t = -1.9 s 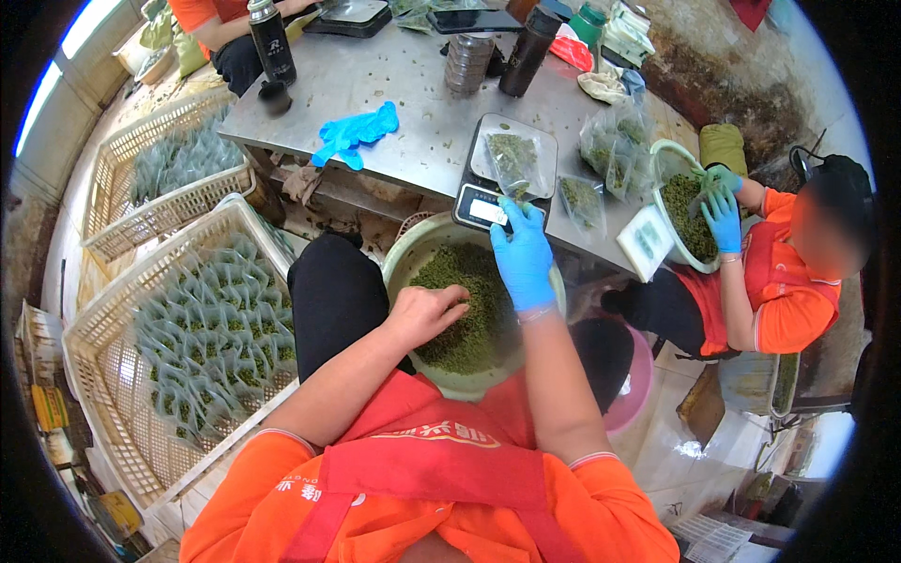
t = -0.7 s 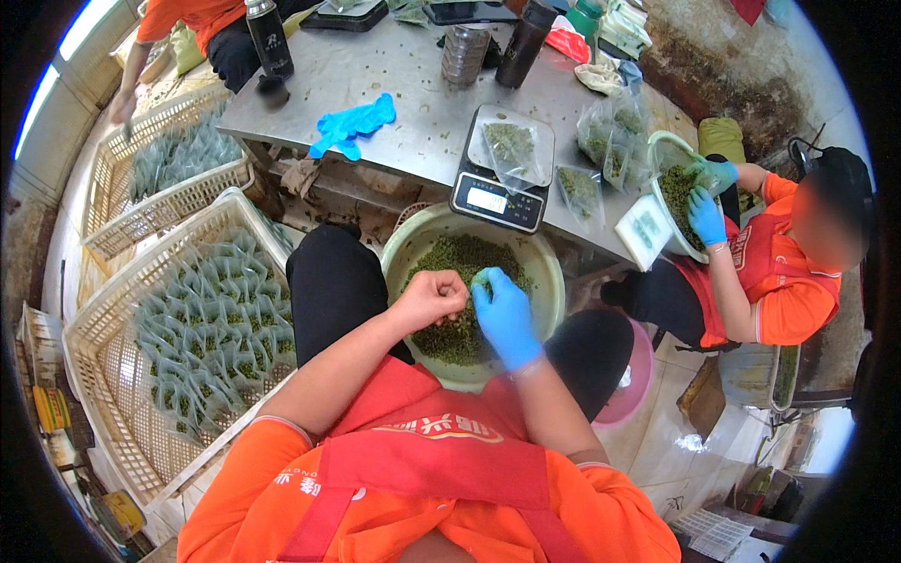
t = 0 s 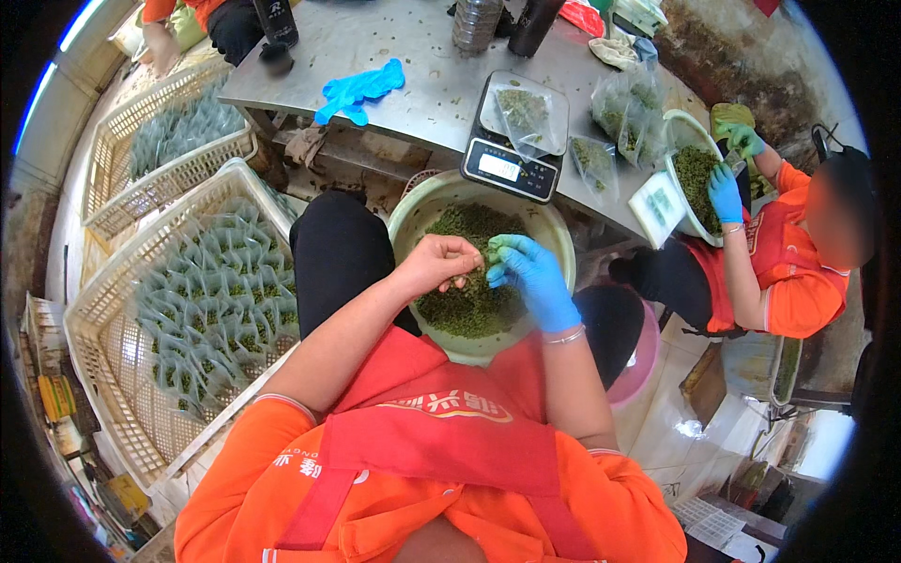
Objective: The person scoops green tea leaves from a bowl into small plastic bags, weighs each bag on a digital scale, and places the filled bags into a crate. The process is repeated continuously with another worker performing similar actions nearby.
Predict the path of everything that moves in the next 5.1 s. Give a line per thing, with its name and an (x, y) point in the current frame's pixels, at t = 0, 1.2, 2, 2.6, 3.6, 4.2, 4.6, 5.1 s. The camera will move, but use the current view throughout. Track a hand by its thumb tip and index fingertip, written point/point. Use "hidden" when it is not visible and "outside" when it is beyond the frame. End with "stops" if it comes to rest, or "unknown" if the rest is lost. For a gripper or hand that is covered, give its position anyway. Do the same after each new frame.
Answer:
small clear bag of green leaves: (524, 117) (524, 117) (524, 117) (524, 117) (524, 117) (524, 117) (524, 117) (492, 110)
left hand: (479, 259)/(478, 264) (470, 304)/(471, 297) (473, 287)/(469, 281) (468, 259)/(466, 260) (455, 201)/(449, 197) (477, 246)/(478, 238) (469, 216)/(464, 211) (449, 162)/(436, 139)
right hand: (501, 252)/(495, 242) (537, 189)/(531, 180) (534, 196)/(526, 189) (482, 264)/(481, 257) (521, 197)/(519, 179) (497, 234)/(504, 231) (527, 202)/(529, 188) (499, 143)/(500, 137)

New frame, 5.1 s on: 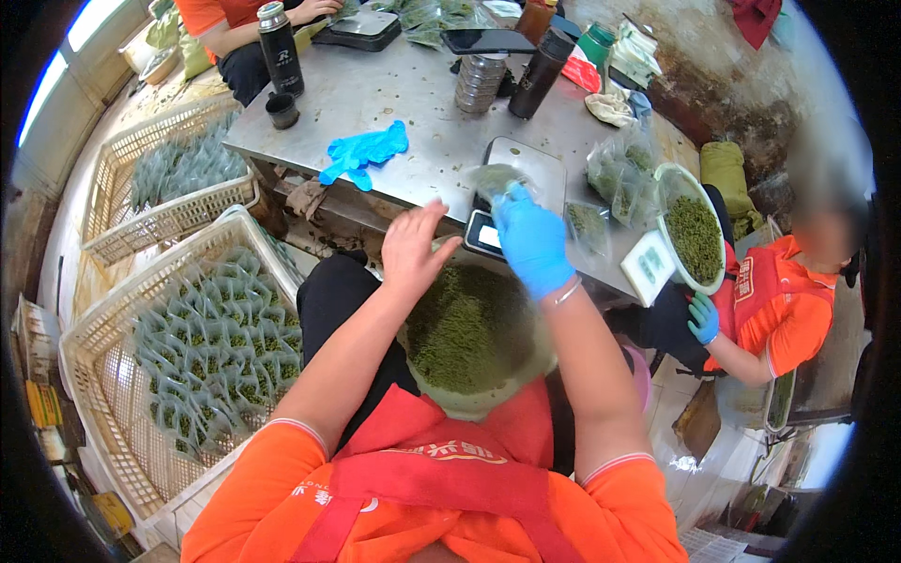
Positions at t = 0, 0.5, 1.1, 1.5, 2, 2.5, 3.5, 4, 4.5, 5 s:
small clear bag of green leaves: (496, 182) (450, 224) (434, 214) (446, 214) (456, 218) (437, 217) (118, 361) (160, 386) hidden hidden
left hand: (451, 231)/(440, 208) (450, 251)/(438, 211) (438, 238)/(419, 204) (443, 237)/(425, 202) (447, 240)/(435, 201) (448, 235)/(420, 201) (117, 367)/(111, 361) (148, 375)/(131, 369) (398, 338)/(410, 317) (465, 349)/(471, 335)
right hand: (500, 214)/(502, 207) (456, 246)/(451, 243) (463, 167)/(458, 162) (471, 163)/(466, 154) (478, 231)/(468, 215) (552, 270)/(553, 238) (526, 277)/(521, 260) (459, 361)/(465, 351) (449, 360)/(454, 361) (533, 252)/(538, 220)

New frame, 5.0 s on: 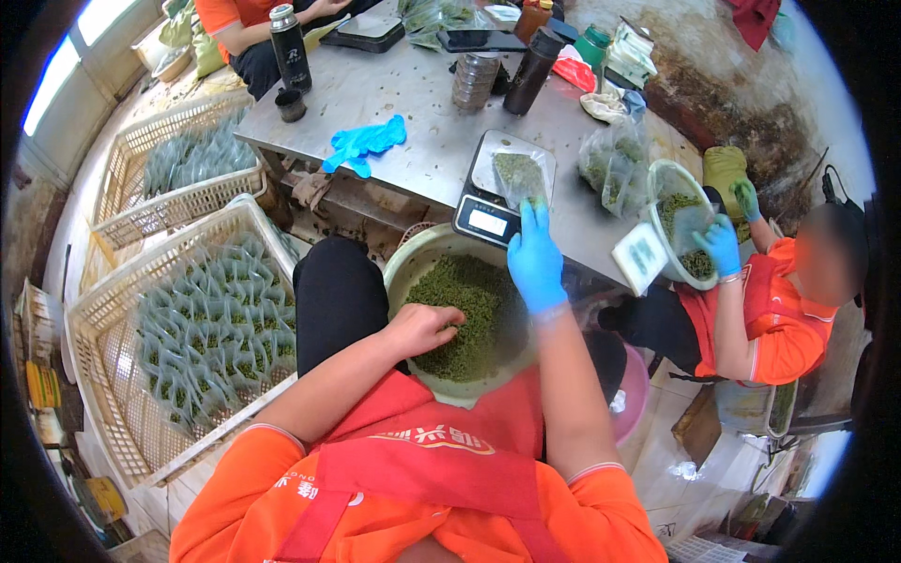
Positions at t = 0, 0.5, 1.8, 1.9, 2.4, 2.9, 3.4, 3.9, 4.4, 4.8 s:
left hand: (456, 333)/(462, 319) (466, 314)/(473, 281) (459, 315)/(459, 311) (457, 317)/(454, 313) (453, 320)/(445, 312) (457, 330)/(450, 325) (454, 317)/(455, 313) (455, 300)/(458, 302) (435, 280)/(438, 282) (446, 292)/(449, 292)
right hand: (522, 237)/(527, 207) (493, 281)/(499, 275) (470, 314)/(468, 307) (468, 316)/(467, 311) (460, 315)/(463, 313) (475, 308)/(479, 309) (548, 234)/(537, 228) (461, 316)/(456, 307) (482, 327)/(478, 320) (522, 262)/(515, 254)

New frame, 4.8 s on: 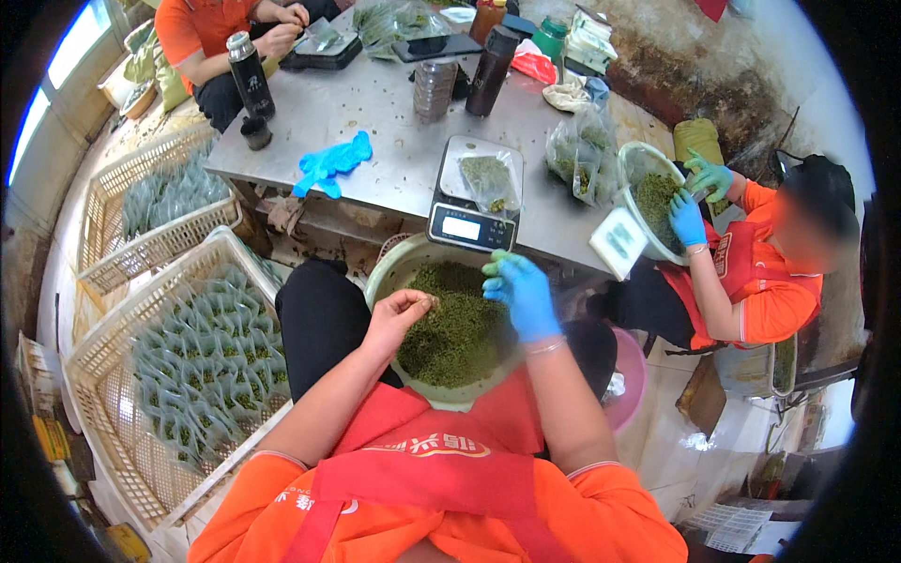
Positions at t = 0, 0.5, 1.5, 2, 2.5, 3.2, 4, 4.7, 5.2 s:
small clear bag of green leaves: (487, 182) (487, 182) (487, 182) (487, 182) (408, 206) (406, 225) (401, 217) (96, 387) (141, 360)
small clear bag of green leaves: hidden hidden hidden hidden (582, 171) (582, 171) (522, 164) (492, 179) (492, 179)
left hand: (428, 301)/(431, 301) (423, 299)/(424, 298) (384, 220)/(386, 210) (395, 230)/(394, 221) (407, 238)/(393, 203) (412, 244)/(391, 213) (412, 230)/(386, 211) (98, 377)/(97, 377) (131, 365)/(125, 362)
right hand: (499, 262)/(491, 255) (462, 308)/(456, 302) (501, 253)/(499, 236) (502, 242)/(505, 222) (425, 233)/(419, 224) (498, 216)/(486, 206) (530, 193)/(535, 165) (445, 354)/(444, 337) (459, 330)/(459, 321)

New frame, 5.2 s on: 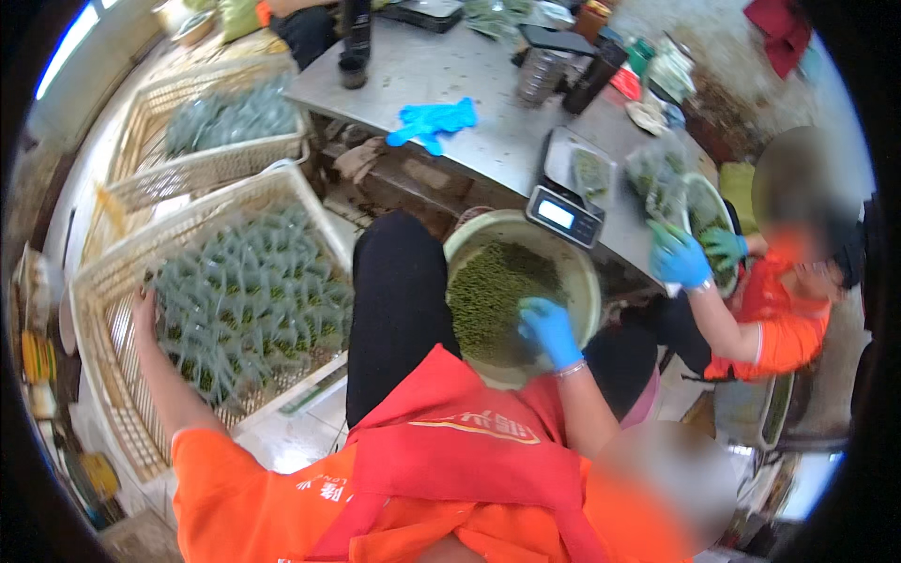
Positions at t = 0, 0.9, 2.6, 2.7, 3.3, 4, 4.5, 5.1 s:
small clear bag of green leaves: (590, 173) (590, 173) (590, 173) (590, 173) (590, 173) (590, 173) (590, 173) (530, 181)
left hand: (144, 290)/(136, 286) (503, 259)/(510, 249) (511, 276)/(513, 268) (515, 277)/(516, 268) (518, 303)/(521, 289) (527, 300)/(521, 303) (526, 277)/(520, 267) (506, 205)/(504, 176)
right hand: (523, 313)/(521, 304) (528, 321)/(526, 311) (591, 250)/(599, 245) (565, 269)/(569, 268) (518, 303)/(517, 300) (552, 283)/(549, 278) (577, 268)/(587, 251) (537, 204)/(535, 198)

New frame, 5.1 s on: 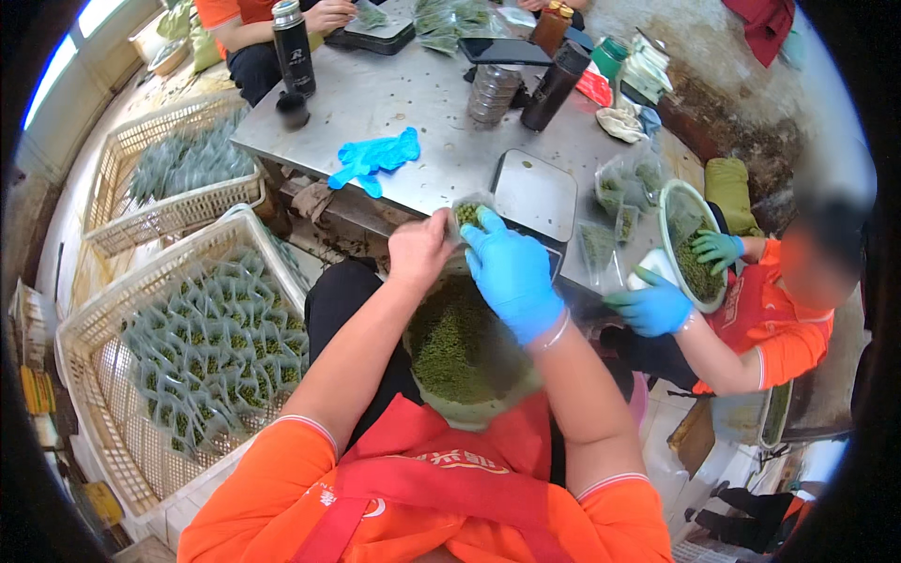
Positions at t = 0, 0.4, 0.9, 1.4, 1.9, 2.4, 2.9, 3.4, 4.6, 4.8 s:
small clear bag of green leaves: (470, 217) (467, 225) (448, 212) (441, 215) (114, 299) (130, 354) hidden hidden hidden hidden
small clear bag of green leaves: (598, 251) (598, 251) (598, 251) (627, 210) (535, 203) stops
left hand: (452, 240)/(446, 210) (445, 248)/(444, 213) (449, 231)/(425, 207) (450, 235)/(420, 208) (125, 297)/(127, 287) (144, 351)/(130, 349) (361, 316)/(364, 302) (466, 351)/(486, 331) (482, 341)/(480, 342) (486, 347)/(478, 346)
right hand: (476, 243)/(475, 236) (463, 260)/(451, 242) (601, 289)/(606, 259) (635, 223)/(638, 200) (547, 284)/(543, 265) (489, 327)/(487, 307) (467, 338)/(470, 337) (541, 266)/(547, 237) (511, 309)/(515, 294) (539, 253)/(540, 223)

